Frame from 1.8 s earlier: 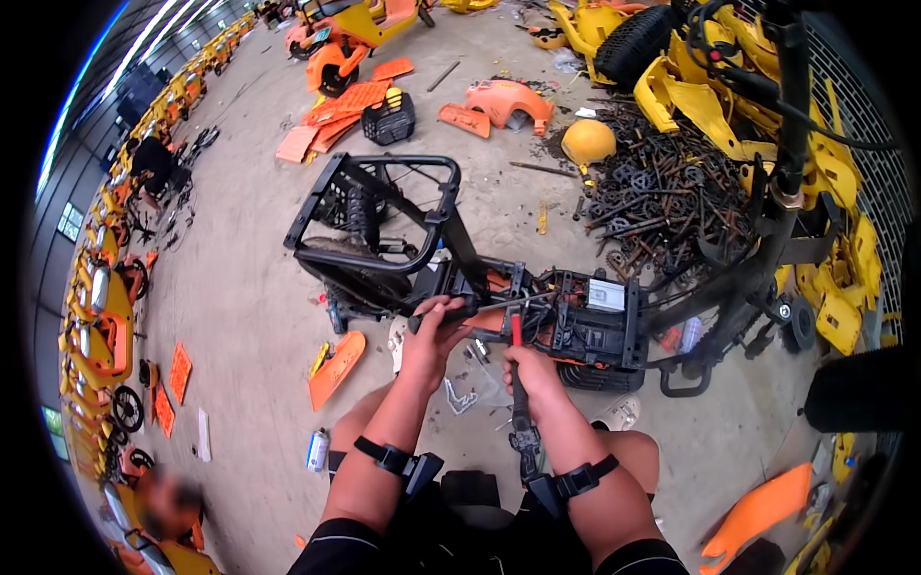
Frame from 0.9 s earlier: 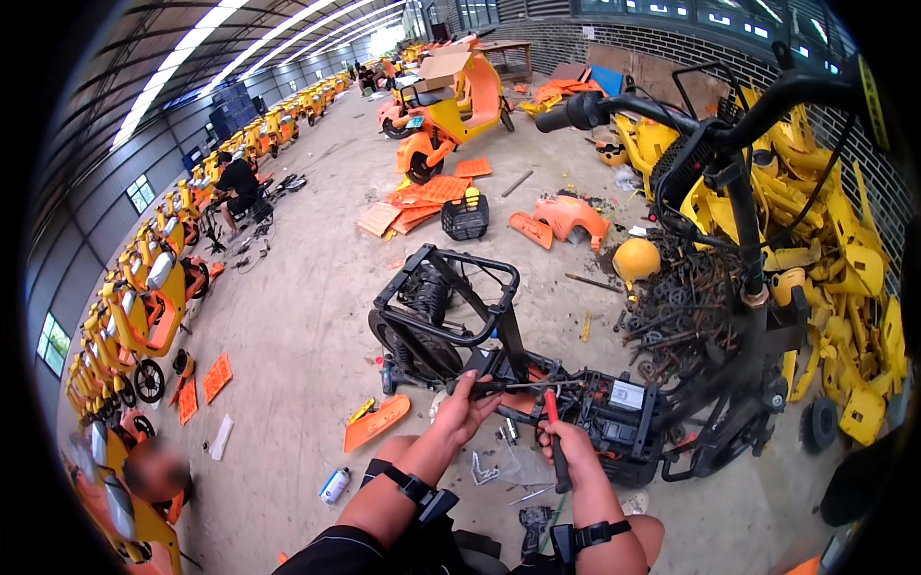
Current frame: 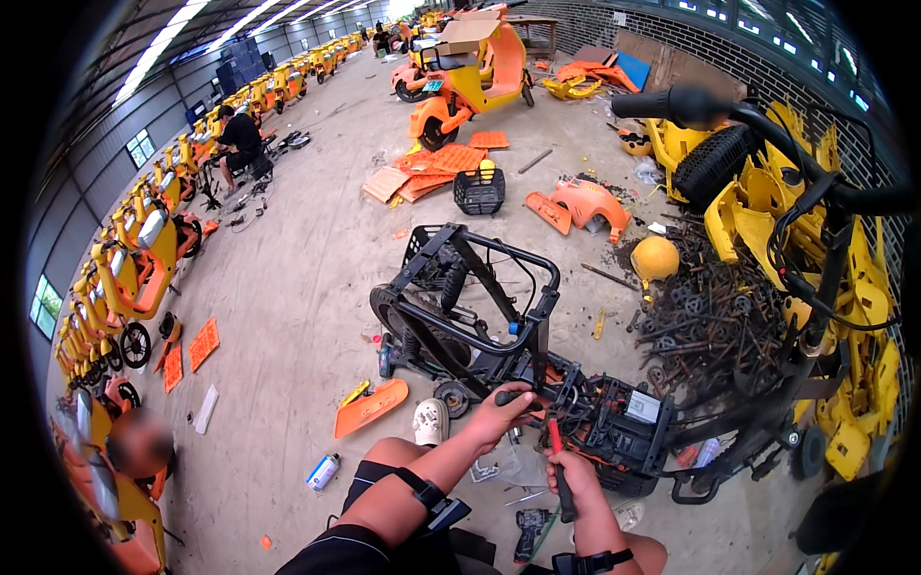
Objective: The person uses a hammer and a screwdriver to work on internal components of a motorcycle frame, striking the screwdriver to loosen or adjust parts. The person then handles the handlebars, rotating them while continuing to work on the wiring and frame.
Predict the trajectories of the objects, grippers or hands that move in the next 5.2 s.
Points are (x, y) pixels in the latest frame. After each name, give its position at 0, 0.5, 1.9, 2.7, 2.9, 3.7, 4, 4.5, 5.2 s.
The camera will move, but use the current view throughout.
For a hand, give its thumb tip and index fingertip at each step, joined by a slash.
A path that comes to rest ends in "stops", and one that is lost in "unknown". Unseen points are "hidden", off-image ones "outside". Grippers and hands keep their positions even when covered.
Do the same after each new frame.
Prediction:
red and black claw hammer: (558, 460) (552, 464) (553, 456) (565, 446) (575, 443) (593, 453) (582, 459) (565, 449) (575, 451)
black-handled screwdriver: (530, 400) (531, 408) (538, 417) (527, 403) (525, 397) (545, 405) (546, 393) (524, 402) (531, 400)
left hand: (528, 395)/(530, 388) (536, 406)/(535, 399) (542, 427)/(543, 412) (530, 410)/(531, 395) (520, 395)/(520, 381) (547, 415)/(549, 400) (550, 402)/(552, 387) (524, 400)/(525, 388) (531, 400)/(531, 390)
right hand: (554, 456)/(545, 456) (546, 458)/(541, 462) (548, 448)/(545, 453) (560, 438)/(554, 439) (573, 436)/(559, 433) (597, 446)/(578, 446) (580, 452)/(574, 458) (565, 442)/(557, 444) (573, 444)/(561, 443)

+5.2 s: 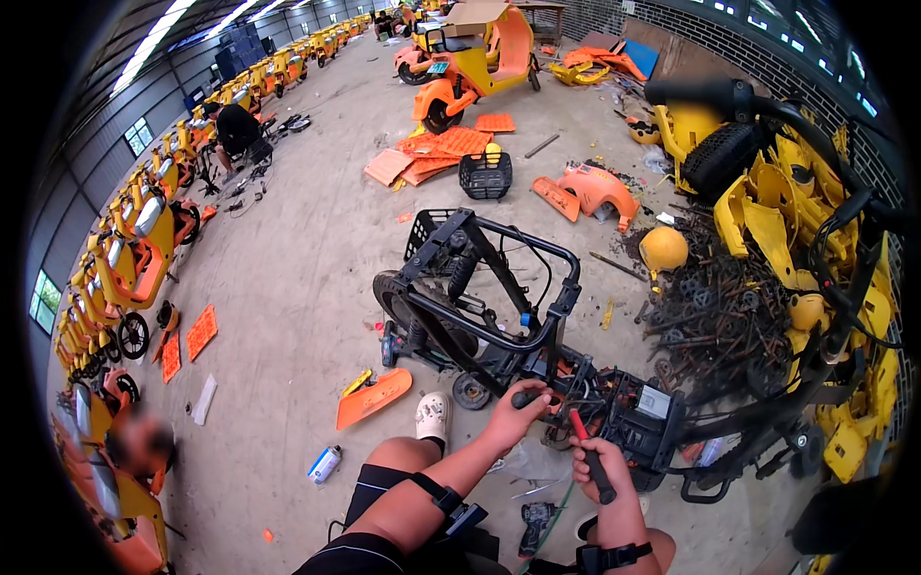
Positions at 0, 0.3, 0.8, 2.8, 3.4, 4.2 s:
black-handled screwdriver: (544, 397) (540, 396) (533, 391) (543, 409) (545, 402) (551, 419)
left hand: (545, 397)/(544, 386) (546, 394)/(544, 387) (538, 388)/(537, 384) (545, 405)/(544, 401) (549, 407)/(547, 396) (560, 425)/(557, 408)

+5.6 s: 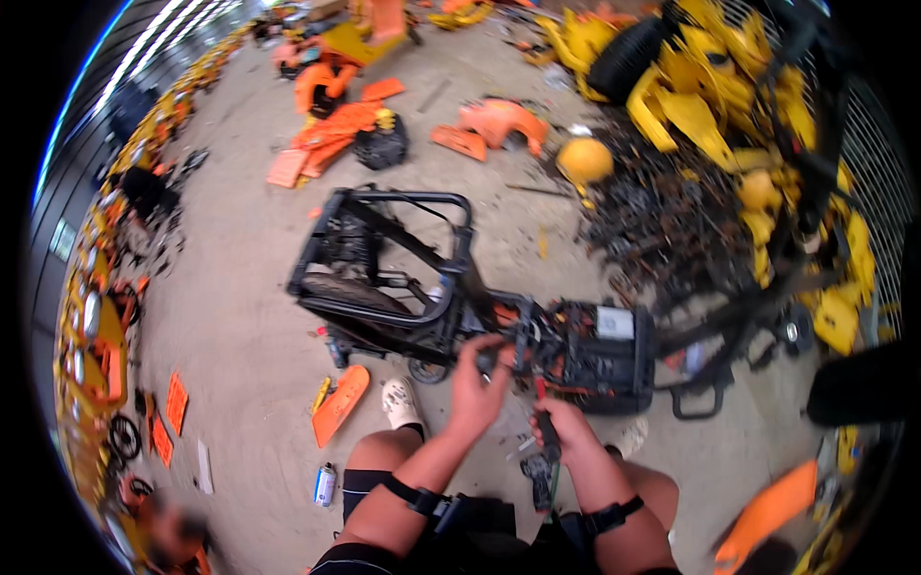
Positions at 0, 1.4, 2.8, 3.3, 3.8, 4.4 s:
red and black claw hammer: (544, 413) (563, 408) (568, 373) (584, 387) (591, 391) (596, 392)
black-handled screwdriver: (491, 361) (518, 346) (518, 344) (496, 336) (520, 348) (533, 349)
left hand: (500, 362)/(492, 341) (530, 349)/(525, 331) (524, 352)/(519, 331) (514, 338)/(510, 322) (531, 353)/(535, 337) (540, 353)/(545, 336)
right hand: (536, 403)/(533, 411) (557, 397)/(553, 406) (564, 357)/(558, 350) (574, 372)/(569, 375) (583, 378)/(571, 394) (588, 381)/(577, 400)

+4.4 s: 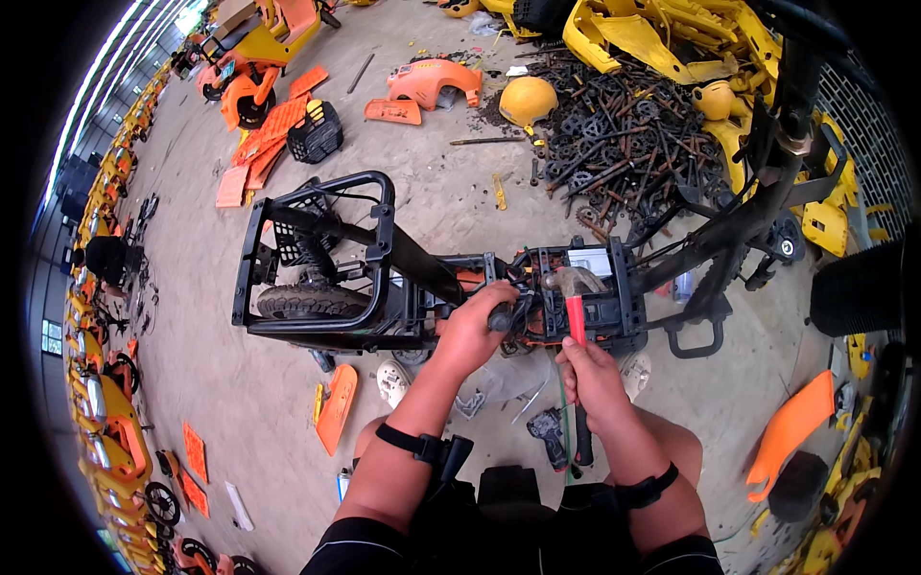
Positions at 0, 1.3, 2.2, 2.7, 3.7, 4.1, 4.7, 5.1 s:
red and black claw hammer: (580, 349) (578, 354) (575, 350) (572, 350) (573, 351) (572, 350) (540, 371) (495, 409)
black-handled screwdriver: (502, 315) (486, 310) (477, 305) (471, 302) stops
left hand: (511, 317)/(512, 299) (501, 312)/(500, 296) (493, 303)/(493, 291) (489, 300)/(489, 288) (488, 297)/(488, 285) stops
right hand: (570, 340)/(562, 362) (567, 344)/(560, 365) (564, 340)/(557, 360) (561, 340)/(555, 360) (561, 341)/(556, 360) (560, 340)/(554, 360) (528, 379)/(534, 368) (479, 423)/(501, 409)

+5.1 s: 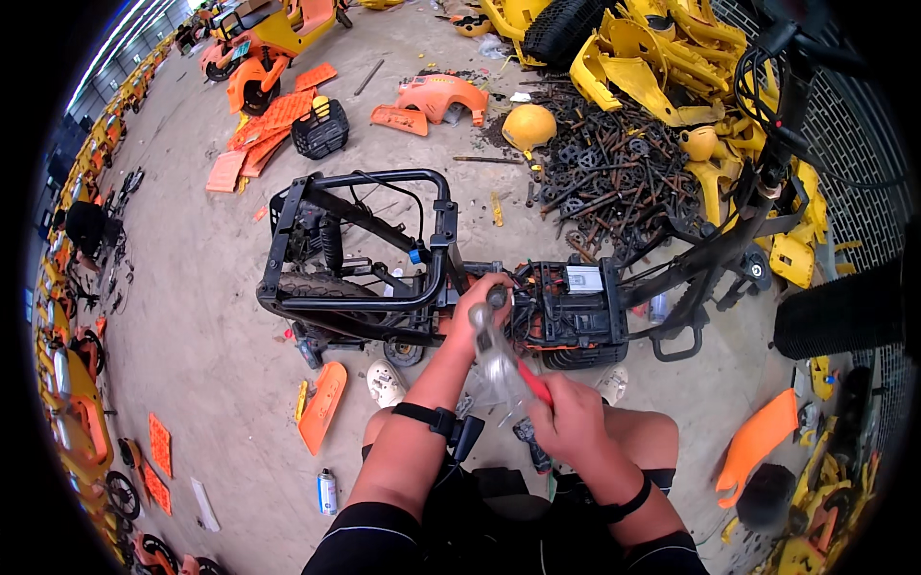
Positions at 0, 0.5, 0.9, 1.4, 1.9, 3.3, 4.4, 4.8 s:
red and black claw hammer: (535, 385) (553, 386) (588, 343) (589, 328) (589, 331) (585, 331) (571, 377) (605, 338)
black-handled screwdriver: (498, 296) (501, 296) (479, 291) (486, 293) (491, 296) (486, 294) (496, 294) (488, 303)
right hand: (524, 397)/(537, 387) (540, 395)/(555, 393) (590, 324)/(574, 348) (590, 312)/(575, 333) (590, 315)/(575, 337) (583, 316)/(571, 340) (551, 381)/(562, 380) (601, 342)/(589, 360)

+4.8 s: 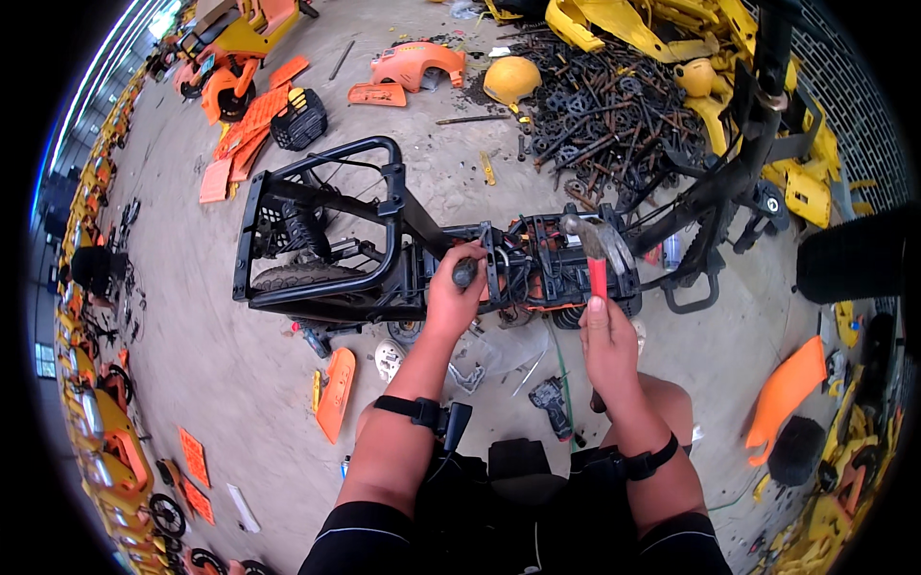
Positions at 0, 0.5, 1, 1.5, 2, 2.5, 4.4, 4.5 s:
red and black claw hammer: (599, 296) (593, 292) (589, 294) (581, 295) (528, 334) (505, 385) (581, 294) (580, 295)
right hand: (594, 301)/(584, 323) (589, 294)/(580, 318) (586, 295)/(574, 320) (576, 299)/(570, 323) (519, 339)/(534, 338) (492, 383)/(520, 376) (580, 300)/(573, 327) (579, 300)/(572, 327)

